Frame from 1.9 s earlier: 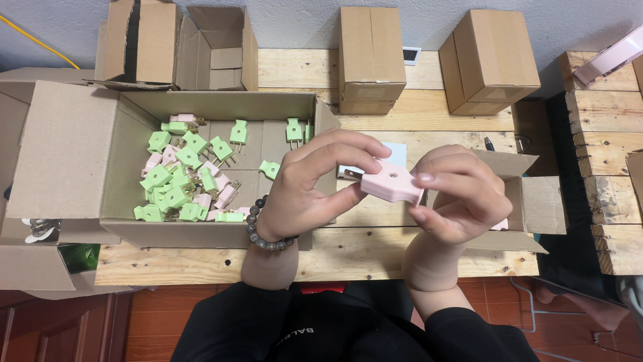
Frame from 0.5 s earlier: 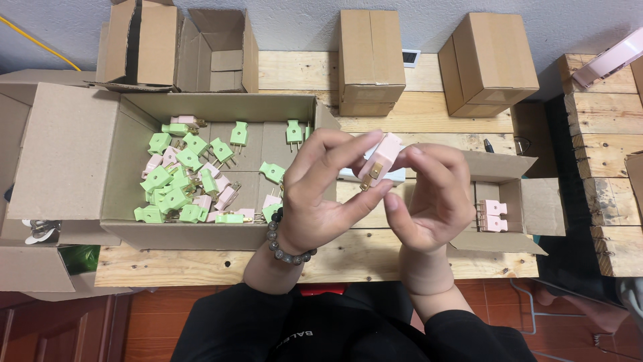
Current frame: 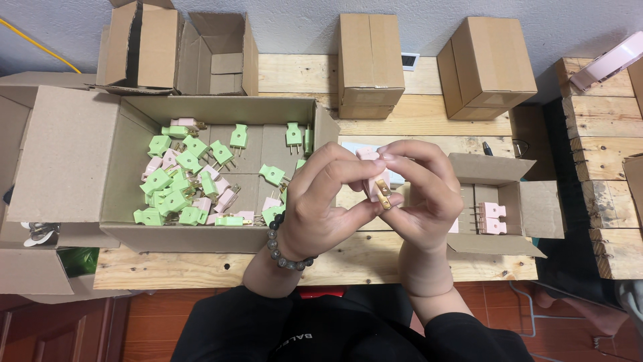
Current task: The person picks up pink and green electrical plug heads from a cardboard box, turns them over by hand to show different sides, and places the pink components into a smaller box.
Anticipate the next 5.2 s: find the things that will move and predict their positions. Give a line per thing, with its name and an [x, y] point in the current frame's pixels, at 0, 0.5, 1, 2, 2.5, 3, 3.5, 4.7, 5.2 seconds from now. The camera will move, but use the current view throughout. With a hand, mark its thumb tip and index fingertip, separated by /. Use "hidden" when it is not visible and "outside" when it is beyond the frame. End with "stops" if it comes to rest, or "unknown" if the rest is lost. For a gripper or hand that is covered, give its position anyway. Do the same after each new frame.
pink plug head: [375, 176] [387, 184] [384, 187] [415, 186] [407, 177] [404, 181] [405, 189] [374, 195] [356, 150]
left hand: [396, 195]/[379, 164] [391, 208]/[381, 163] [392, 210]/[382, 162] [391, 214]/[383, 164] [385, 191]/[379, 155] [383, 180]/[382, 156] [390, 184]/[394, 159] [386, 220]/[382, 173] [358, 160]/[345, 155]
right hand: [378, 186]/[385, 160] [386, 194]/[396, 156] [386, 209]/[390, 164] [412, 212]/[433, 169] [408, 195]/[440, 153] [401, 197]/[448, 165] [406, 205]/[420, 176] [355, 181]/[370, 142] [352, 185]/[377, 149]

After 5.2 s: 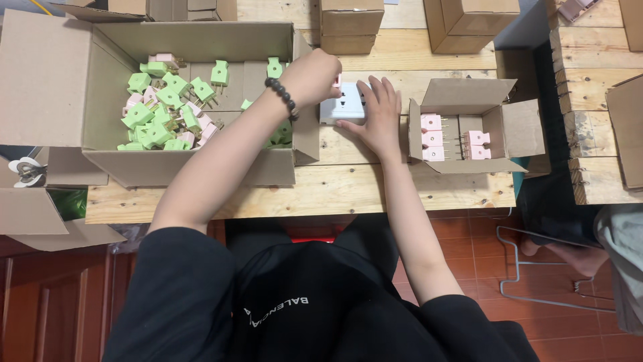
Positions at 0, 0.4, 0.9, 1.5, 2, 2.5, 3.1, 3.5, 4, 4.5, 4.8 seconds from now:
pink plug head: [337, 83] [352, 95] hidden hidden hidden hidden hidden [388, 63] [500, 117] hidden hidden
left hand: [339, 94]/[326, 88] [347, 100]/[339, 95] [352, 94]/[351, 97] [345, 99]/[344, 89] [368, 88]/[375, 96] [375, 87]/[375, 95] [366, 96]/[373, 84] [397, 82]/[389, 64] [478, 106]/[482, 116] [463, 126]/[468, 136] [466, 119]/[475, 125]
right hand: [335, 121]/[358, 84] [343, 118]/[366, 83] [344, 115]/[368, 80] [347, 113]/[364, 85] [349, 112]/[363, 88] [354, 117]/[374, 84] [352, 111]/[378, 76] [349, 112]/[376, 78] [347, 114]/[368, 84] stops

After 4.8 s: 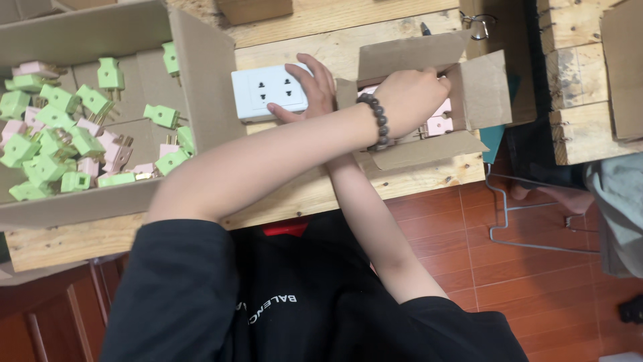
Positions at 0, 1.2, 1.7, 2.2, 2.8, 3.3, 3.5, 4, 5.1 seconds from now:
pink plug head: [118, 156] [124, 157] [108, 136] [82, 101] [216, 115] [194, 122] [198, 121] [166, 118] [145, 131]
left hand: [415, 92]/[428, 97] [113, 172]/[120, 149] [133, 163]/[132, 152] [59, 101]/[73, 103] [145, 156]/[116, 131] [150, 169]/[103, 99] [152, 165]/[119, 96] [107, 132]/[80, 75] [107, 164]/[51, 109]
right hand: [269, 104]/[286, 69] [259, 104]/[269, 79] [260, 106]/[269, 80] [263, 106]/[277, 78] [210, 145]/[241, 80] [203, 137]/[193, 91] [191, 150]/[199, 95] [182, 141]/[177, 115] [155, 135]/[152, 97]

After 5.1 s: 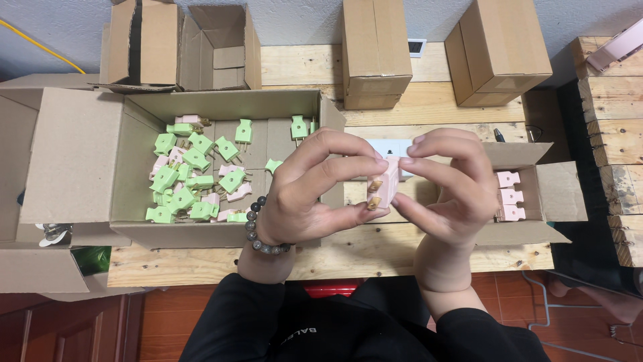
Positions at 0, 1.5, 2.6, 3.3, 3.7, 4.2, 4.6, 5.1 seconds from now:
pink plug head: [384, 183] [399, 191] [396, 186] [377, 181] [386, 181] [402, 179] [378, 173] [407, 176]
left hand: [388, 204]/[384, 165] [378, 216]/[374, 173] [384, 174]/[391, 151] [362, 167]/[369, 145] [367, 196]/[363, 155] [383, 209]/[385, 145] [385, 198]/[382, 154] [395, 183]/[406, 154]
right hand: [393, 187]/[407, 162] [406, 213]/[411, 178] [391, 204]/[412, 179] [376, 195]/[395, 169] [388, 205]/[400, 157] [405, 205]/[415, 154] [405, 185]/[419, 154] [424, 208]/[441, 172]

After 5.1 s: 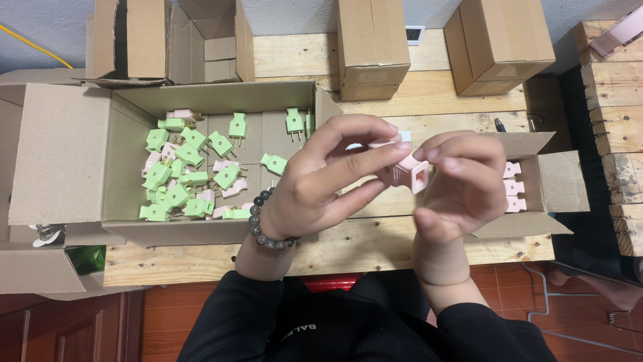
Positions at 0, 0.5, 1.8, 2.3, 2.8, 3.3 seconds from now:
pink plug head: [404, 168] [392, 175] [390, 178] [393, 181] [393, 172] [374, 175]
left hand: [392, 176]/[402, 145] [383, 203]/[370, 140] [385, 179]/[395, 154] [385, 195]/[375, 148] [385, 186]/[383, 138] [384, 202]/[375, 149]
right hand: [422, 201]/[439, 163] [406, 202]/[424, 161] [378, 200]/[412, 179] [407, 201]/[430, 164] [401, 206]/[430, 169] [379, 179]/[392, 150]

